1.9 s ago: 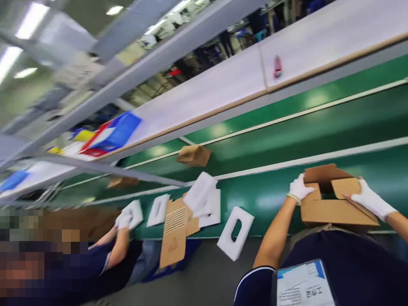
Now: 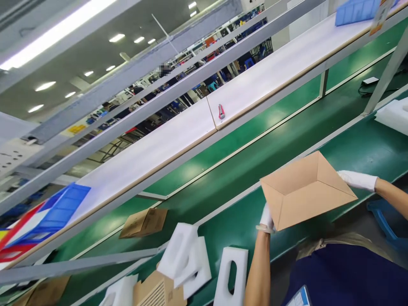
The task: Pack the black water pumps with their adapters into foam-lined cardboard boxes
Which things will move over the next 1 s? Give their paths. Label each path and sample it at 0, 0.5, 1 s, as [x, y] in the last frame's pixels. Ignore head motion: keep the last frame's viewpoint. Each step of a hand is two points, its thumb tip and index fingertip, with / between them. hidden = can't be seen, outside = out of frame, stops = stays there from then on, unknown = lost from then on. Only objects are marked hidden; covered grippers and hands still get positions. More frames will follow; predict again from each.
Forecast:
open brown cardboard box: [306, 190] [286, 201] [292, 211]
right hand: [331, 176]/[324, 179] [302, 183]/[300, 183] [316, 188]/[312, 189]

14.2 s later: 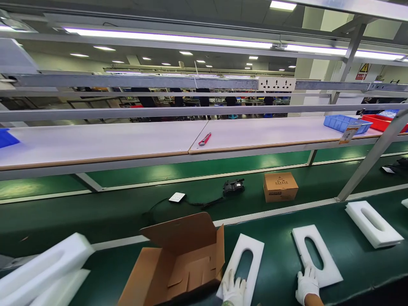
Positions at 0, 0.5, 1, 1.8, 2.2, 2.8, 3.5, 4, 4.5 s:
open brown cardboard box: [182, 263] [182, 263] [182, 263] [182, 264] [168, 253] [171, 253] stops
left hand: outside/[245, 280] outside/[245, 280] outside/[245, 281] [202, 286]/[203, 277] [212, 250]/[207, 242] [251, 299]/[245, 281] stops

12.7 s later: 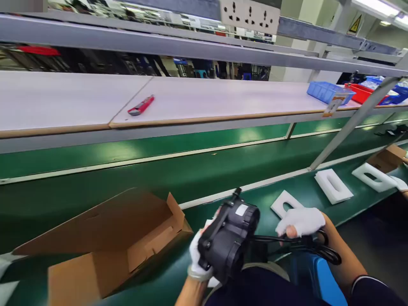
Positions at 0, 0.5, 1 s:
white foam insert with oval slot: [287, 207] [264, 201] [241, 196]
black water pump with power cord: [229, 236] [221, 236] [212, 235]

